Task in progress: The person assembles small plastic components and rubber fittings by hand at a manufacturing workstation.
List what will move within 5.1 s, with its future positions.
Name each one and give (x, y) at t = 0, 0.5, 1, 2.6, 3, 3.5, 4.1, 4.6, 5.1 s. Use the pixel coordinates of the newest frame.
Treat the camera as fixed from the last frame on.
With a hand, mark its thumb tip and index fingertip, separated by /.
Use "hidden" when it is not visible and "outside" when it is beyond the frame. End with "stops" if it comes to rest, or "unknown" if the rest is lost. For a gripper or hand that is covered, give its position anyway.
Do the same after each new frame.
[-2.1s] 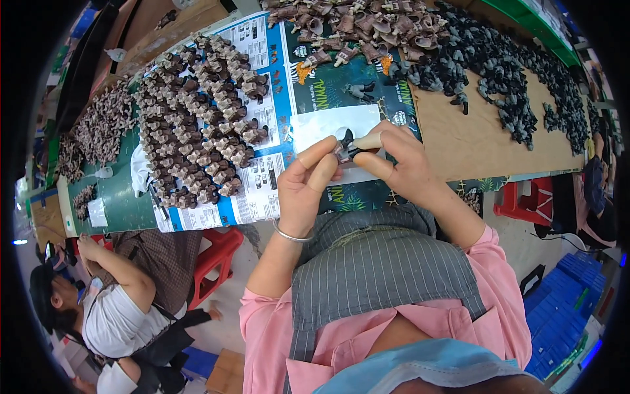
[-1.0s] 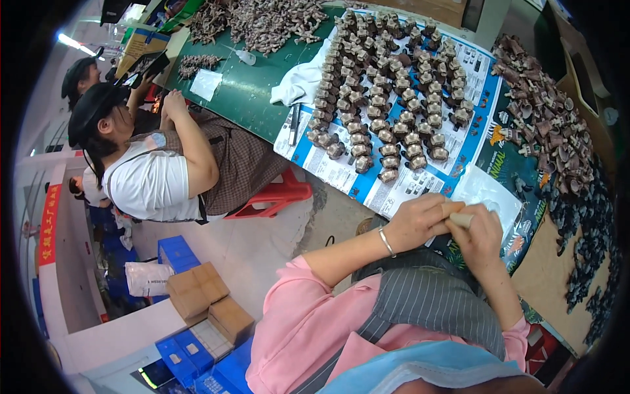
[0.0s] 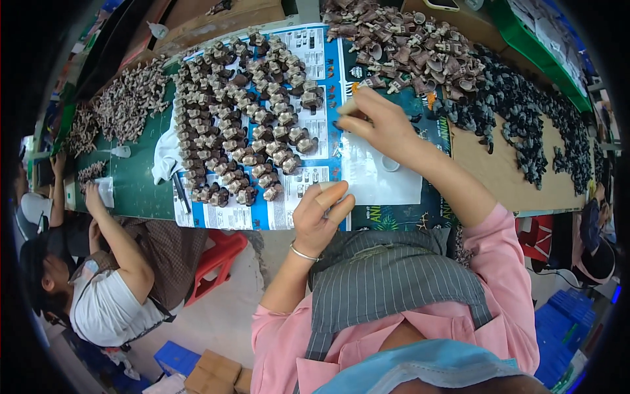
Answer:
brown plastic figurine torso: (340, 120) (310, 90) (310, 90) (310, 90) (310, 90) (310, 90) hidden hidden hidden
brown plastic figurine torso: hidden hidden hidden (347, 177) (353, 176) (376, 178) (336, 185) (342, 166) (348, 146)
grey and black figurine legs: hidden hidden hidden (397, 160) (397, 157) (404, 171) (356, 179) (353, 165) (350, 150)
left hand: (351, 199)/(342, 183) (331, 178)/(332, 163) (371, 85)/(360, 88) (350, 191)/(343, 165) (352, 190)/(345, 165) (363, 183)/(365, 163) (343, 194)/(334, 169) (358, 205)/(357, 179) (342, 198)/(330, 178)
right hand: (343, 124)/(344, 113) (343, 117)/(341, 101) (416, 135)/(411, 123) (407, 169)/(409, 166) (410, 170)/(409, 164) (411, 181)/(408, 169) (371, 200)/(378, 190) (357, 208)/(362, 197) (357, 150)/(361, 140)

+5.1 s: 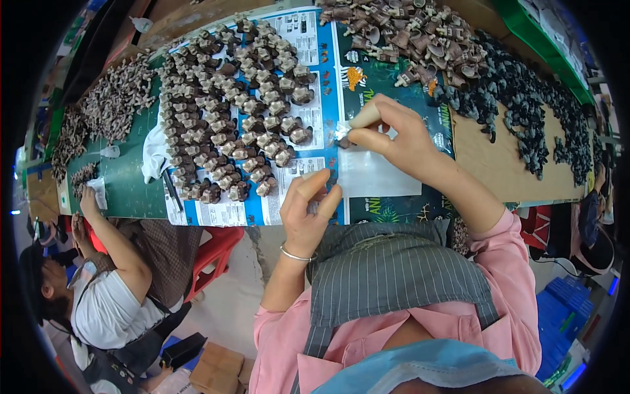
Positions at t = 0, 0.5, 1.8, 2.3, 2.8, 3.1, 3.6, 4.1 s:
brown plastic figurine torso: hidden hidden (378, 84) (337, 160) (339, 163) (343, 162) (355, 163) (381, 173)
grey and black figurine legs: hidden hidden hidden (414, 128) (412, 123) (391, 145) (394, 147) (393, 166)
left hand: (338, 190)/(326, 170) (342, 188)/(342, 173) (382, 103)/(378, 80) (339, 174)/(328, 146) (341, 177)/(334, 147) (343, 175)/(336, 146) (357, 177)/(350, 148) (375, 179)/(375, 154)
right hand: (354, 141)/(358, 130) (301, 108)/(295, 94) (416, 135)/(422, 121) (411, 112)/(417, 110) (421, 138)/(423, 127) (402, 157)/(407, 149) (403, 161)/(409, 152) (400, 185)/(402, 168)

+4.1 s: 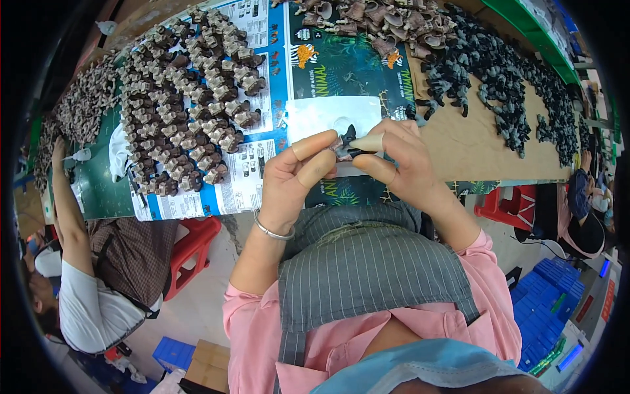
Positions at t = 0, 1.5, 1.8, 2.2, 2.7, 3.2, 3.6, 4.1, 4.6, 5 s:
brown plastic figurine torso: (336, 152) hidden (279, 106) (251, 88) hidden hidden hidden hidden hidden hidden
grey and black figurine legs: (348, 144) hidden (275, 109) (260, 95) hidden hidden hidden hidden hidden hidden
pile of brown plastic torsos: (384, 20) (384, 20) (384, 20) (384, 20) (384, 20) (368, 3) (356, 6) (353, 9) (360, 18) (356, 27)
left hand: (329, 159)/(329, 133) (312, 174)/(298, 145) (300, 174)/(287, 157) (295, 172)/(285, 158) (280, 162)/(276, 148) (266, 159)/(263, 145) (276, 159)/(273, 148) (287, 164)/(281, 150) (288, 163)/(284, 150) (284, 158)/(281, 143)
right hand: (357, 164)/(358, 145) (301, 176)/(304, 161) (287, 101)/(291, 92) (264, 96)/(263, 85) (359, 100)/(356, 83) outside outside outside outside (299, 18)/(301, 4)

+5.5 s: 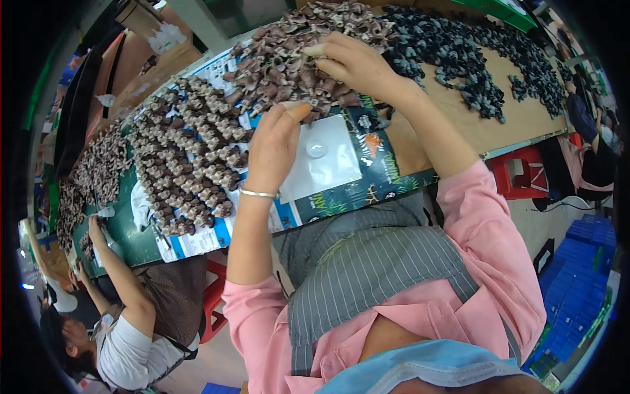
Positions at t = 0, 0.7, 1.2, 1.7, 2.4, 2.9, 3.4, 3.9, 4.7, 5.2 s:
brown plastic figurine torso: (309, 115) (296, 115) (273, 167) (277, 173) (284, 178) (289, 183) (295, 184) (301, 180) (304, 174) (317, 170)
grey and black figurine legs: hidden hidden (360, 126) (354, 126) (353, 115) (352, 107) (360, 132) (330, 140) (333, 139) (327, 161)
left hand: (299, 124)/(307, 109) (295, 125)/(300, 102) (259, 176)/(263, 157) (267, 183)/(268, 160) (274, 187)/(272, 166) (275, 191)/(278, 169) (281, 193)/(282, 170) (285, 191)/(286, 169) (289, 185)/(290, 167) (309, 181)/(306, 162)
right hand: (320, 65)/(308, 52) (369, 133)/(374, 126) (363, 131)/(363, 112) (355, 139)/(364, 135) (353, 131)/(343, 119) (356, 122)/(362, 112) (367, 144)/(374, 132) (343, 151)/(345, 141) (346, 148)/(345, 138) (340, 179)/(336, 163)

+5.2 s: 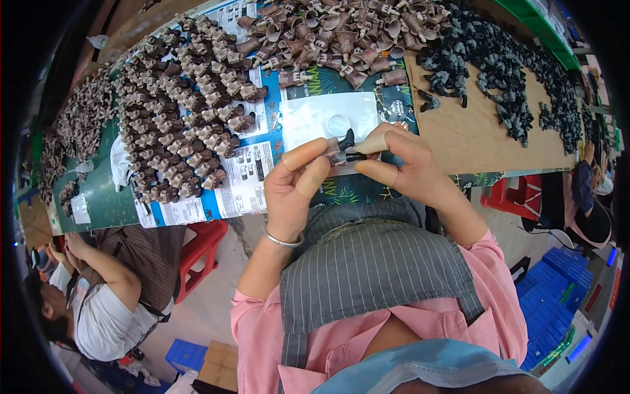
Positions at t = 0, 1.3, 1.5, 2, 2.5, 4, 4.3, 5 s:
brown plastic figurine torso: (334, 154) (273, 151) (245, 131) hidden hidden hidden hidden hidden
grey and black figurine legs: (348, 146) (273, 155) (245, 139) hidden hidden hidden hidden hidden
brown plastic figurine torso: (292, 77) (292, 77) (292, 77) (292, 77) (283, 77) (298, 160) (314, 143) (287, 175)
grey and black figurine legs: (428, 100) (428, 100) (428, 100) (428, 100) (419, 109) (343, 118) (353, 118) (300, 160)
left hand: (322, 164)/(321, 141) (281, 188)/(250, 167) (289, 191)/(277, 180) (293, 113)/(300, 87) (292, 100)/(296, 81) (293, 173)/(288, 149) (309, 155)/(304, 130) (297, 178)/(281, 151)
right hand: (359, 169)/(358, 150) (282, 159)/(286, 149) (255, 140)/(255, 129) (373, 125)/(376, 107) (426, 120)/(431, 119) (362, 135)/(365, 127) (366, 137)/(368, 124) (329, 180)/(330, 165)

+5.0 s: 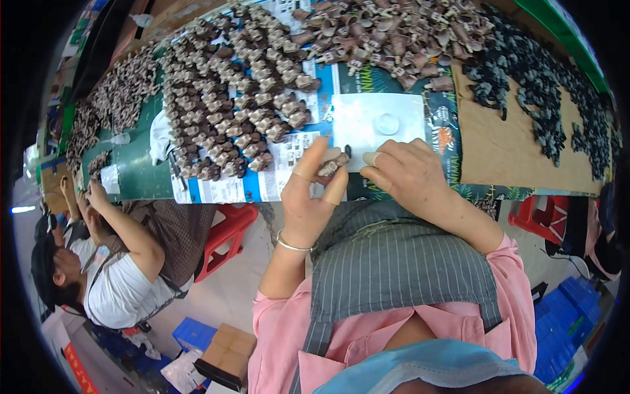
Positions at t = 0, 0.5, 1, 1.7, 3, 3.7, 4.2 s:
brown plastic figurine torso: (332, 165) (322, 163) (313, 161) hidden hidden hidden hidden
grey and black figurine legs: (346, 153) (327, 160) (308, 167) hidden hidden hidden hidden
bunch of grey and black figurine legs: (489, 87) (489, 87) (489, 87) (489, 87) (469, 99) (479, 99) (479, 99)
brown plastic figurine torso: hidden hidden hidden hidden (395, 84) (393, 83) (351, 149)
grey and black figurine legs: hidden hidden hidden hidden (457, 127) (432, 122) (430, 139)
left hand: (341, 170)/(328, 141) (347, 182)/(339, 154) (314, 196)/(294, 178) (341, 160)/(340, 144) (387, 88)/(389, 74) (392, 96)/(399, 74) (351, 166)/(340, 137)
right hand: (371, 176)/(374, 161) (343, 186)/(341, 176) (320, 169)/(321, 158) (374, 151)/(373, 134) (479, 128)/(481, 108) (424, 139)/(438, 126) (439, 148)/(443, 136)

